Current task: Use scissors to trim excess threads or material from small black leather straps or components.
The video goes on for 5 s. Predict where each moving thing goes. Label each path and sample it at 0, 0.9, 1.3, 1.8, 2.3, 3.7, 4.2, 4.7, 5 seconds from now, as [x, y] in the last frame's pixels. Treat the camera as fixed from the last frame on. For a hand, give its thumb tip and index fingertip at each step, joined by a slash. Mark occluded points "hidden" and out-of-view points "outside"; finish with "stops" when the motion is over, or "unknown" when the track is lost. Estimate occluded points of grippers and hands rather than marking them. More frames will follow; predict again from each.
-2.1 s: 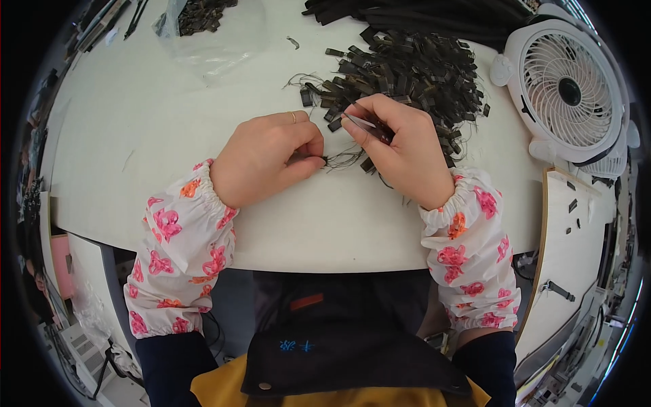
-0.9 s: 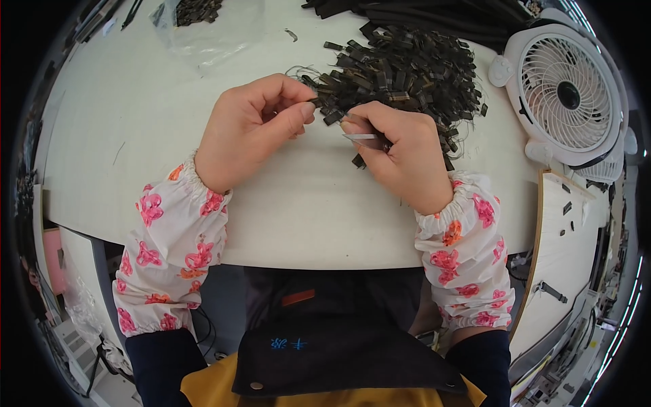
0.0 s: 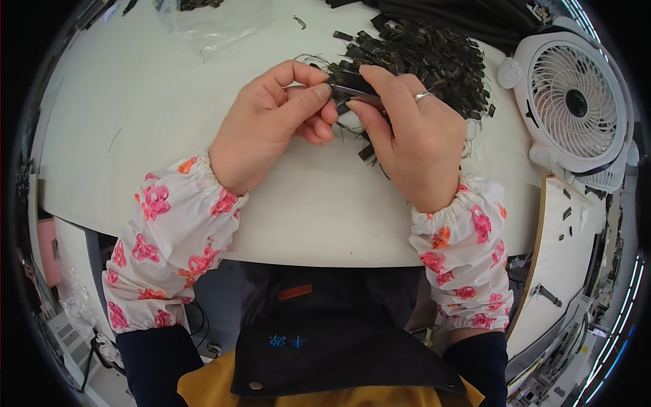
small metal thread snips: [361, 97] [378, 127] [393, 107] [353, 103] [379, 114] [381, 102] [433, 65] [407, 93] [371, 128]
small black leather loop: [334, 90] [345, 121] [343, 112] [334, 110] [344, 122] hidden hidden hidden hidden
small black leather loop: hidden hidden hidden hidden hidden [342, 106] [342, 106] [334, 100] [333, 135]
tuft of black thread scraps: hidden hidden [338, 173] [338, 173] [338, 173] [332, 161] [117, 122] stops
left hand: [322, 84]/[329, 85] [333, 116]/[348, 119] [335, 119]/[347, 122] [327, 106]/[333, 116] [327, 125]/[337, 127] [307, 154]/[311, 141] [188, 81]/[193, 74] [311, 115]/[321, 108] [320, 131]/[327, 116]
right hand: [360, 106]/[372, 75] [350, 133]/[354, 110] [353, 112]/[372, 94] [356, 116]/[360, 84] [353, 112]/[365, 100] [355, 96]/[361, 93] [416, 54]/[387, 67] [381, 91]/[380, 88] [350, 133]/[354, 126]

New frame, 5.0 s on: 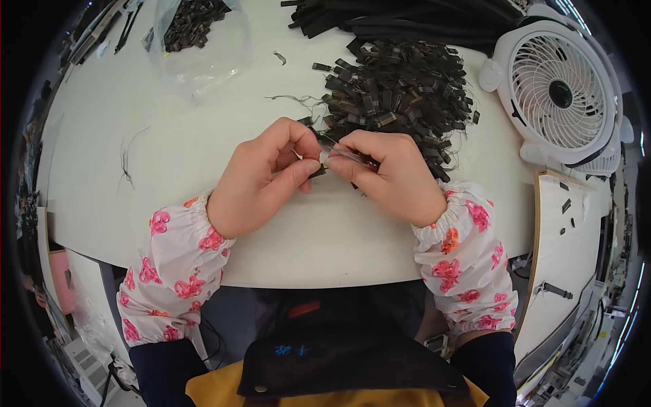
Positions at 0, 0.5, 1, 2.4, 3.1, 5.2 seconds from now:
small metal thread snips: [356, 157] [365, 155] [361, 156] [361, 151] [346, 125] [352, 163]
small black leather loop: [318, 170] [324, 160] [305, 114] [327, 149] [314, 121] hidden
left hand: [309, 165]/[314, 150] [314, 166]/[314, 162] [299, 118]/[308, 121] [319, 148]/[328, 151] [310, 126]/[330, 129] [318, 170]/[324, 150]
right hand: [337, 164]/[341, 156] [361, 156]/[358, 143] [344, 157]/[341, 134] [348, 156]/[339, 128] [349, 135]/[353, 103] [339, 169]/[339, 160]

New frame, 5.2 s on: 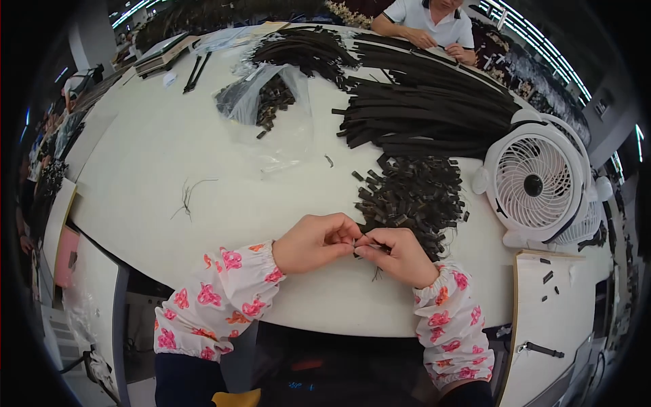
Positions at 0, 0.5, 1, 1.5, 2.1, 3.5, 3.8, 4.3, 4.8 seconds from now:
small metal thread snips: [374, 247] [378, 251] [378, 250] [389, 236] [367, 246] hidden [372, 214] [370, 219] [399, 219]
small black leather loop: [355, 245] [353, 251] [347, 248] [354, 227] [357, 199] hidden [348, 203] [359, 217] [328, 185]
left hand: [350, 248]/[356, 235] [346, 256]/[345, 253] [341, 248]/[340, 245] [344, 232]/[343, 229] [349, 199]/[354, 198] [384, 245]/[388, 248] [343, 206]/[356, 207] [354, 219]/[364, 221] [323, 193]/[331, 190]
right hand: [365, 250]/[365, 244] [367, 253]/[371, 245] [370, 249]/[372, 240] [385, 236]/[385, 225] [365, 243]/[364, 230] [391, 234]/[396, 227] [368, 221]/[376, 199] [371, 223]/[376, 203] [382, 217]/[394, 203]

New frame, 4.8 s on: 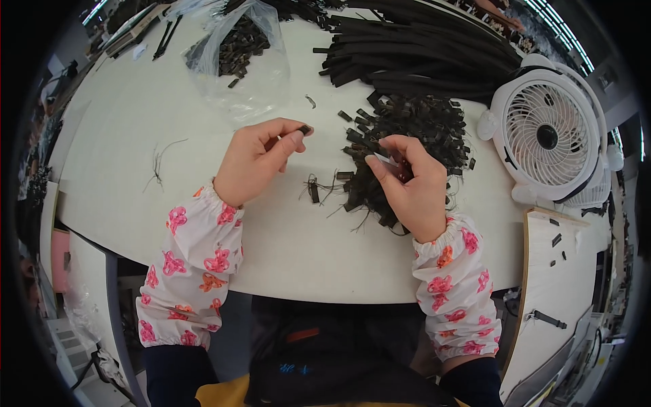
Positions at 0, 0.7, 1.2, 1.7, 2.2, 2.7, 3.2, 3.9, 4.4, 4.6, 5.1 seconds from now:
small metal thread snips: [392, 165] [375, 183] [370, 186] [365, 189] [360, 193] [373, 162] [413, 161] [391, 175] [411, 163] [419, 158] hidden
small black leather loop: [313, 191] [322, 188] [327, 190] [332, 193] [339, 196] [337, 174] hidden hidden hidden hidden hidden
left hand: [299, 140]/[309, 137] [321, 196]/[326, 185] [364, 175]/[359, 182] [337, 168]/[336, 176] [340, 176]/[343, 188] [322, 167]/[320, 165] [350, 192]/[352, 185] [343, 182]/[341, 183] [340, 187]/[337, 186] [348, 195]/[345, 195] [343, 191]/[343, 189]
right hand: [371, 163]/[384, 146] [369, 183]/[368, 166] [368, 185]/[366, 173] [356, 181]/[360, 183] [341, 197]/[343, 197] [355, 172]/[350, 177] [382, 161]/[380, 156] [368, 176]/[369, 185] [398, 157]/[398, 163] [396, 153]/[390, 145] [364, 184]/[368, 189]

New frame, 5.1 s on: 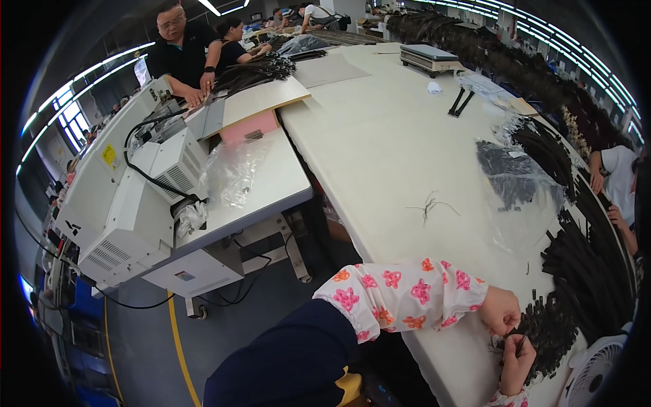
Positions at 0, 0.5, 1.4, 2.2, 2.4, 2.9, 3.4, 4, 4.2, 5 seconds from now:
small metal thread snips: hidden hidden [530, 342] [522, 346] [521, 345] [518, 342] [529, 333] [522, 325] [535, 331] [526, 329]
small black leather loop: hidden hidden [520, 315] [515, 325] [510, 329] [519, 317] [521, 312] [517, 321] [519, 293] hidden
loose black thread scrap: hidden hidden hidden hidden hidden hidden hidden hidden [483, 320] [449, 227]
left hand: [499, 333]/[499, 332] [500, 331]/[502, 329] [517, 316]/[514, 315] [511, 323]/[510, 323] [506, 332]/[510, 328] [512, 316]/[517, 315] [518, 310]/[516, 317] [514, 317]/[511, 322] [516, 286]/[519, 281] [450, 224]/[459, 219]
right hand: [510, 339]/[507, 343] [519, 343]/[517, 347] [518, 337]/[537, 328] [516, 336]/[525, 334] [513, 333]/[511, 338] [508, 332]/[508, 336] [518, 330]/[535, 324] [519, 331]/[531, 323] [530, 330]/[542, 324] [519, 328]/[528, 330]

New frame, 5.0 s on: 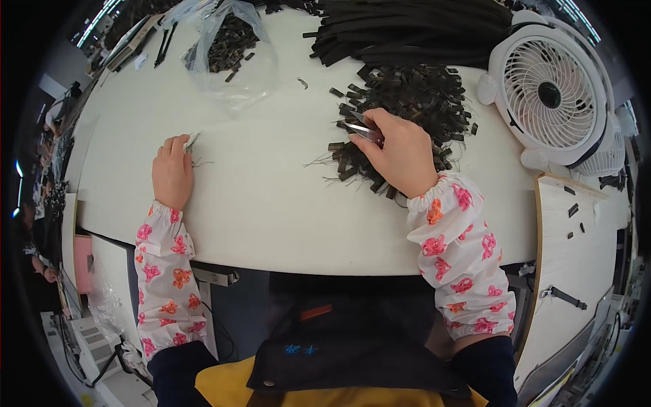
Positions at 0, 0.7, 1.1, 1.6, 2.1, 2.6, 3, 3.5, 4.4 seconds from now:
small metal thread snips: [365, 129] [359, 161] [366, 149] [370, 147] [373, 146] [377, 144] [352, 137] [332, 134] [399, 131]
small black leather loop: hidden [336, 157] [327, 153] [329, 145] [331, 137] [333, 128] [333, 133] [327, 136] hidden
left hand: [191, 149]/[191, 138] [328, 161]/[335, 145] [319, 157]/[318, 153] [353, 137]/[351, 135] [348, 135]/[348, 129] [332, 129]/[335, 129] [329, 134]/[331, 134] [332, 134]/[334, 132] [366, 140]/[373, 147]
right hand: [356, 137]/[370, 127] [344, 164]/[350, 151] [362, 156]/[358, 143] [380, 143]/[378, 137] [373, 143]/[375, 142] [362, 143]/[366, 114] [359, 144]/[361, 121] [351, 142]/[348, 115] [385, 133]/[385, 119]

